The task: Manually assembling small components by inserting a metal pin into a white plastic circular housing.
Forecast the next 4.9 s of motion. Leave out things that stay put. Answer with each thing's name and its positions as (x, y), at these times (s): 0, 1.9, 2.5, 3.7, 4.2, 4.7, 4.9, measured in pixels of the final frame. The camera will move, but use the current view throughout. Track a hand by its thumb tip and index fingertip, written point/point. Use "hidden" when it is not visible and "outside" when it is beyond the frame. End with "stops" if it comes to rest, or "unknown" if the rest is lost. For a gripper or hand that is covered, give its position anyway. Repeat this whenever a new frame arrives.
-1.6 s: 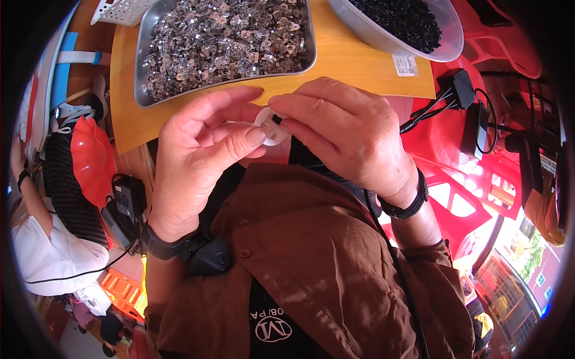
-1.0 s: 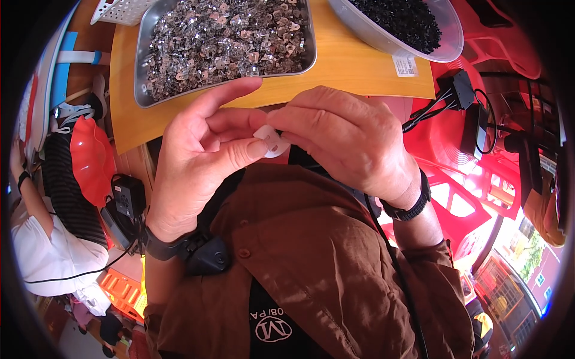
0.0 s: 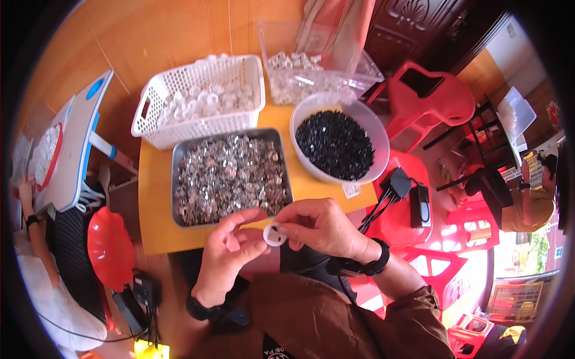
white round plastic housing: hidden hidden hidden (214, 221) (241, 259) (246, 254) (251, 254)
right hand: (286, 225)/(282, 220) outside (232, 90)/(236, 89) (237, 215)/(225, 210) (259, 260)/(256, 255) (260, 259)/(259, 247) (262, 251)/(263, 250)

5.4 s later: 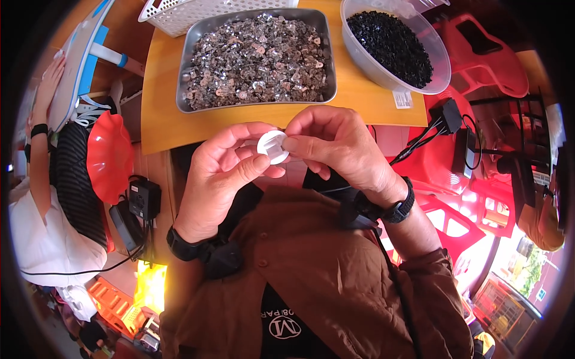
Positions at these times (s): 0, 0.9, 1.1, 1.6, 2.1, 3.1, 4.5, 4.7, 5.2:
white round plastic housing: (273, 147) (247, 133) (247, 131) (262, 117) (287, 133) (307, 145) (310, 152) (310, 155) (300, 142)
small metal clip: hidden hidden hidden (309, 82) (319, 131) (305, 154) hidden hidden (297, 143)
left hand: (264, 153)/(272, 128) (235, 137)/(245, 115) (234, 136)/(246, 115) (246, 120)/(260, 101) (277, 149)/(281, 111) (301, 168)/(298, 125) (297, 168)/(305, 132) (300, 168)/(308, 135) (287, 153)/(296, 120)
right hand: (289, 143)/(290, 144) (310, 78)/(309, 80) (307, 73)/(305, 74) (315, 83)/(312, 79) (325, 137)/(317, 119) (311, 161)/(313, 144) (322, 160)/(318, 148) (320, 159)/(319, 147) (330, 151)/(335, 134)

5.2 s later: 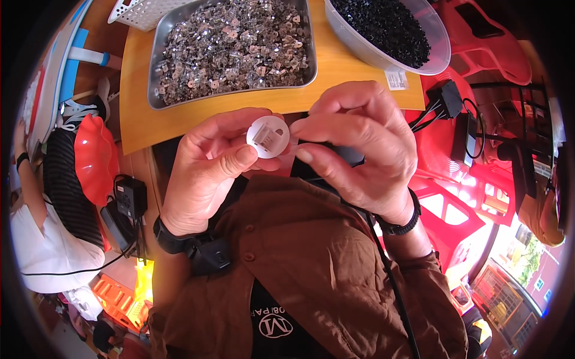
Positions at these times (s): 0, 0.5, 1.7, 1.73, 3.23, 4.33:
white round plastic housing: (268, 136) (274, 144) (282, 148) (282, 148) (272, 135) (280, 141)
small metal clip: (265, 137) hidden (279, 147) (279, 147) (269, 131) (274, 141)
left hand: (251, 152)/(265, 110) (259, 159)/(274, 124) (266, 160)/(280, 121) (265, 159)/(280, 120) (243, 127)/(275, 115) (259, 137)/(283, 121)
right hand: (303, 145)/(304, 126) (296, 147)/(282, 135) (280, 151)/(280, 117) (281, 152)/(281, 118) (300, 158)/(286, 139) (297, 161)/(292, 137)

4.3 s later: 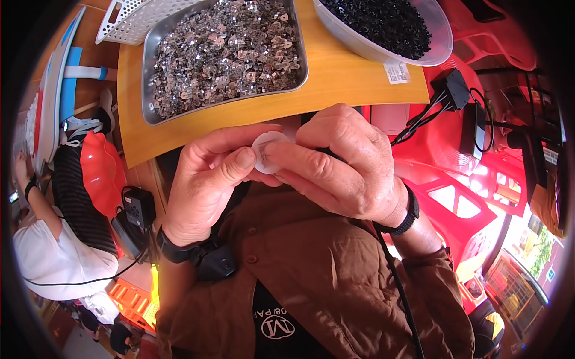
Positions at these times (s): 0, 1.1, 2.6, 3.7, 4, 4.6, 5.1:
white round plastic housing: (270, 152) (241, 117) (264, 128) (267, 151) (269, 155) stops
small metal clip: (263, 153) (239, 118) (262, 128) hidden hidden hidden hidden
small black pin: hidden hidden (339, 115) (268, 142) (269, 143) (271, 142) hidden
left hand: (246, 151)/(273, 129) (217, 118)/(244, 100) (226, 119)/(264, 99) (250, 141)/(266, 119) (257, 147)/(270, 126) (251, 140)/(270, 131) (247, 133)/(266, 131)
right hand: (290, 170)/(279, 149) (394, 50)/(393, 40) (341, 129)/(349, 84) (280, 138)/(270, 119) (276, 143)/(274, 106) (273, 147)/(263, 130) (279, 143)/(273, 134)

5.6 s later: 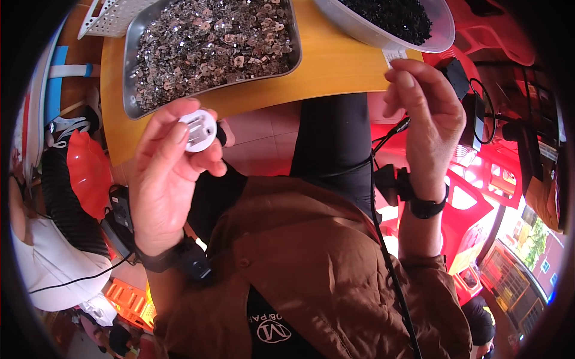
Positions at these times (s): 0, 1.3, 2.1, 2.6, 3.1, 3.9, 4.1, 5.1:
white round plastic housing: (197, 130) (149, 197) (164, 194) (175, 198) (170, 195) (172, 165) (170, 155) (264, 116)
small metal clip: (195, 130) (148, 198) hidden hidden hidden hidden hidden (261, 117)
left hand: (173, 127)/(192, 103) (137, 203)/(139, 185) (151, 202)/(152, 197) (160, 207)/(169, 201) (160, 209)/(161, 196) (166, 171)/(167, 156) (162, 163)/(166, 144) (230, 111)/(263, 83)
right hand: (402, 75)/(395, 63) (290, 135)/(284, 130) (231, 83)/(231, 82) (197, 123)/(197, 122) (207, 147)/(207, 144) (229, 132)/(228, 126) (244, 153)/(242, 153) (327, 120)/(327, 98)

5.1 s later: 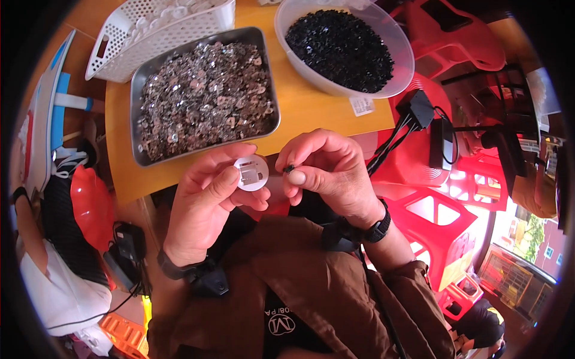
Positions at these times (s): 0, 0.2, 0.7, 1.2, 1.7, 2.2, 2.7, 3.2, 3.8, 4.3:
white round plastic housing: (251, 172) (244, 189) (257, 211) (262, 208) (258, 203) (252, 197) (249, 196) (251, 203) (255, 208) (255, 205)
small metal clip: (249, 173) (241, 190) hidden hidden hidden hidden (248, 195) (249, 201) hidden hidden
small black pin: (288, 169) (268, 183) (265, 199) (266, 198) (260, 192) (251, 187) (264, 183) (261, 197) stops
left hand: (227, 170)/(249, 146) (225, 189)/(242, 165) (241, 204)/(255, 183) (254, 200)/(260, 189) (250, 192)/(258, 181) (239, 189)/(245, 181) (242, 204)/(248, 168) (238, 209)/(245, 181) (250, 215)/(256, 186) (254, 214)/(256, 189)
right hand: (294, 174)/(295, 157) (274, 190)/(272, 172) (270, 213)/(277, 196) (271, 201)/(273, 191) (268, 194)/(267, 186) (266, 191)/(265, 180) (273, 190)/(275, 181) (273, 200)/(276, 193) (273, 203)/(271, 199) (272, 194)/(269, 193)

